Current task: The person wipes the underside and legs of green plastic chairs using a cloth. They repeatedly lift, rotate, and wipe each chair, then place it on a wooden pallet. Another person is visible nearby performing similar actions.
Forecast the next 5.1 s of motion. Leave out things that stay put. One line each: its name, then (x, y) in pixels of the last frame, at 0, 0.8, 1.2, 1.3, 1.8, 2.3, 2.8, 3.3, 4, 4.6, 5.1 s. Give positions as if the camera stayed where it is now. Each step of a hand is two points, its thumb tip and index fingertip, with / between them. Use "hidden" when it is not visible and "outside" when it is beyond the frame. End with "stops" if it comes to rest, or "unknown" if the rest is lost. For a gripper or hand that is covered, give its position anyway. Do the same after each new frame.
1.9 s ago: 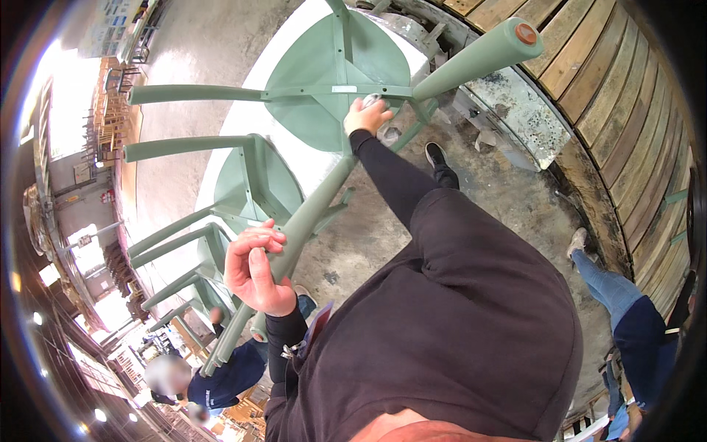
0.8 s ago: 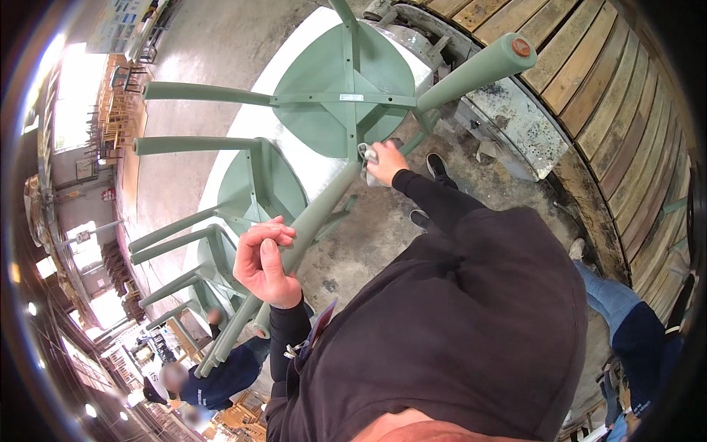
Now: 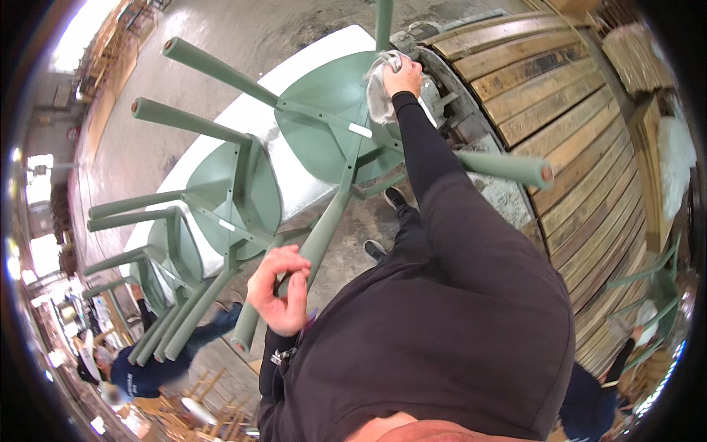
grey cloth: (381, 88) (407, 74) (413, 133) (396, 127) (293, 120) (317, 132) (362, 173) (346, 155) (293, 107) (323, 132) (353, 140)
left hand: (298, 270)/(302, 264) (288, 285)/(293, 276) (285, 283)/(288, 272) (288, 282)/(291, 271) (283, 285)/(287, 273) (291, 284)/(289, 269) (287, 284)/(288, 269) (280, 282)/(284, 265) (282, 283)/(287, 267) (278, 289)/(284, 270) (272, 296)/(276, 273)
right hand: (395, 65)/(406, 57) (402, 67)/(409, 48) (418, 128)/(405, 119) (405, 128)/(391, 116) (294, 110)/(284, 95) (312, 113)/(295, 103) (379, 147)/(356, 147) (362, 131)/(341, 120) (311, 123)/(297, 113) (342, 147)/(326, 140) (376, 126)/(362, 125)

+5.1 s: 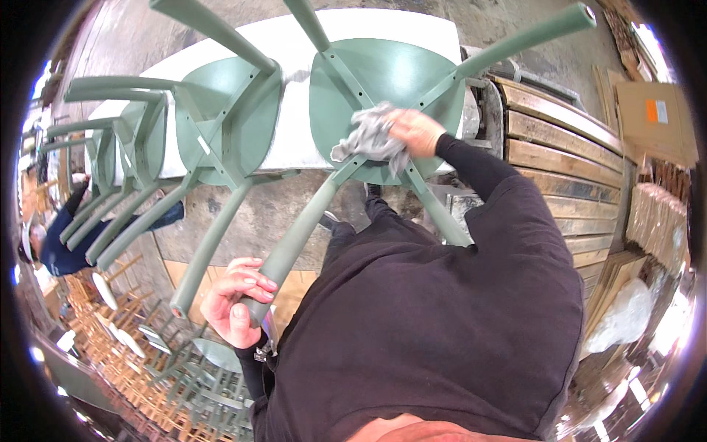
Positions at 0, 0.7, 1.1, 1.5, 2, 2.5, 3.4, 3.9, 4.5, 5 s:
grey cloth: (372, 136) (355, 149) (407, 87) (393, 89) (396, 84) (398, 81) (399, 88) (400, 87) (330, 57) (382, 109)
left hand: (240, 309)/(248, 279) (235, 313)/(244, 284) (244, 314)/(253, 281) (251, 326)/(256, 293) (237, 367)/(228, 328) (182, 350)/(194, 318) (249, 332)/(244, 315) (273, 315)/(267, 313) (263, 306)/(261, 302) (256, 324)/(282, 297)
right hand: (402, 138)/(390, 128) (383, 158)/(368, 148) (416, 100)/(414, 83) (409, 97)/(413, 78) (412, 92)/(416, 76) (407, 92)/(412, 74) (406, 103)/(409, 84) (405, 107)/(408, 86) (327, 76)/(323, 67) (396, 142)/(389, 126)

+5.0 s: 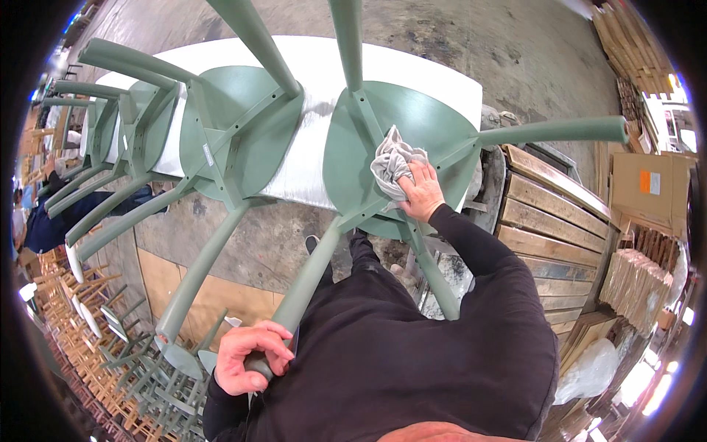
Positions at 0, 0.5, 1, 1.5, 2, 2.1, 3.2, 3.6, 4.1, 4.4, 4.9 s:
grey cloth: (395, 164) (396, 179) (399, 187) (399, 187) (358, 95) (362, 97) (396, 218) (357, 217) (341, 261) (301, 162) (274, 142)
left hand: (263, 382)/(285, 354) (212, 355)/(258, 366) (235, 344)/(240, 339) (229, 346)/(236, 341) (230, 324)/(232, 322) (235, 323)/(237, 319) (246, 344)/(254, 343) (243, 339)/(252, 340) (268, 316)/(278, 317) (288, 255)/(288, 184) (256, 141)/(251, 120)
right hand: (402, 199)/(398, 182) (394, 209)/(395, 192) (398, 215)/(397, 199) (399, 215)/(399, 202) (356, 115)/(355, 100) (363, 121)/(362, 109) (382, 225)/(405, 230) (363, 228)/(380, 217) (358, 257)/(354, 243) (306, 204)/(305, 177) (322, 240)/(335, 196)

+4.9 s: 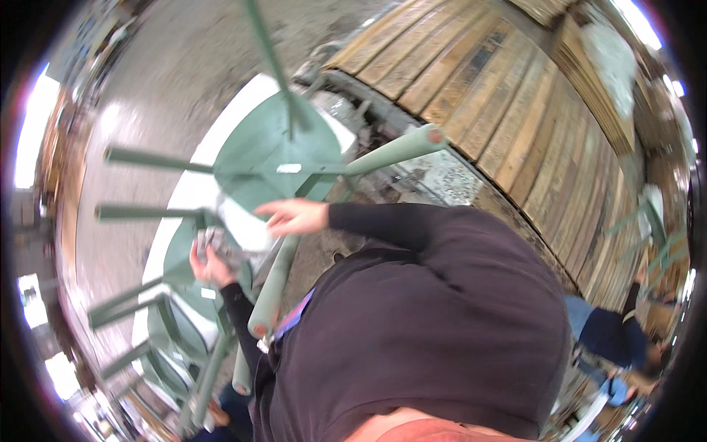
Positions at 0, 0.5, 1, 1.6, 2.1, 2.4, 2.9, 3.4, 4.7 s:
green plastic chair: (281, 160) (281, 160) (266, 180) (260, 162) (276, 144) (263, 126) (376, 41) outside (476, 12)
left hand: (198, 252)/(184, 248) (268, 238)/(255, 228) (284, 269)/(270, 263) (290, 78)/(257, 77) (278, 269)/(295, 254) (249, 279)/(258, 266) (87, 153)/(136, 102) unknown
right hand: (262, 241)/(245, 218) (402, 259)/(410, 254) (386, 250)/(389, 237) (259, 198)/(263, 190) (230, 154)/(238, 148) (258, 66)/(262, 72) (520, 23)/(516, 27) (503, 53)/(499, 49) (464, 148)/(465, 157)

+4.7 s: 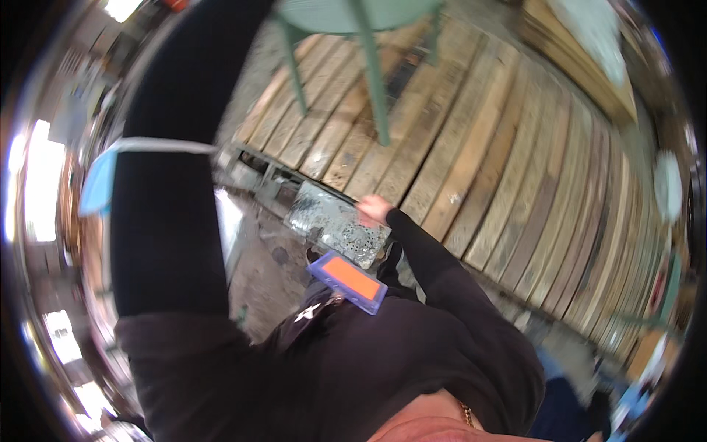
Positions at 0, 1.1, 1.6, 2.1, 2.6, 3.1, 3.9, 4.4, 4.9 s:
grey cloth: (179, 307) (179, 307) (203, 328) (209, 356) (217, 321) (240, 260) (180, 254) (172, 214) (175, 234)
green plastic chair: (359, 17) (337, 26) stops
green plastic chair: (168, 324) (168, 324) (168, 323) (187, 311) (188, 291) (203, 244) (183, 258) stops
left hand: outside (195, 375)/(187, 383) (187, 367)/(183, 370) (183, 393)/(183, 391) (172, 376)/(171, 375) (182, 324)/(179, 327) (167, 366)/(159, 362) stops
right hand: (354, 204)/(358, 213) (208, 304)/(194, 301) (216, 324)/(214, 321) (206, 341)/(216, 345) (211, 295)/(211, 302) (233, 237)/(238, 247) (198, 268)/(193, 261) (181, 224)/(181, 213) (189, 238)/(188, 228)

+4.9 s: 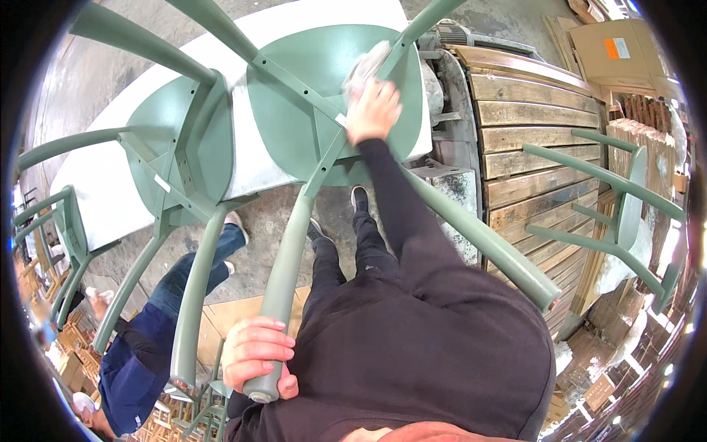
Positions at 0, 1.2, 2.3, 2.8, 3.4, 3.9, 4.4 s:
grey cloth: (367, 71) (362, 94) (278, 209) (300, 194) (269, 358) (285, 341) (286, 290)
left hand: (303, 376)/(266, 364) (304, 372)/(266, 358) (300, 367)/(272, 360) (293, 389)/(231, 376) (279, 412)/(180, 351) (273, 416)/(179, 324) (277, 422)/(158, 346)
right hand: (364, 90)/(379, 82) (352, 105)/(353, 82) (302, 201)/(291, 188) (322, 223)/(295, 187) (274, 378)/(252, 370) (311, 367)/(266, 336) (280, 285)/(258, 276)

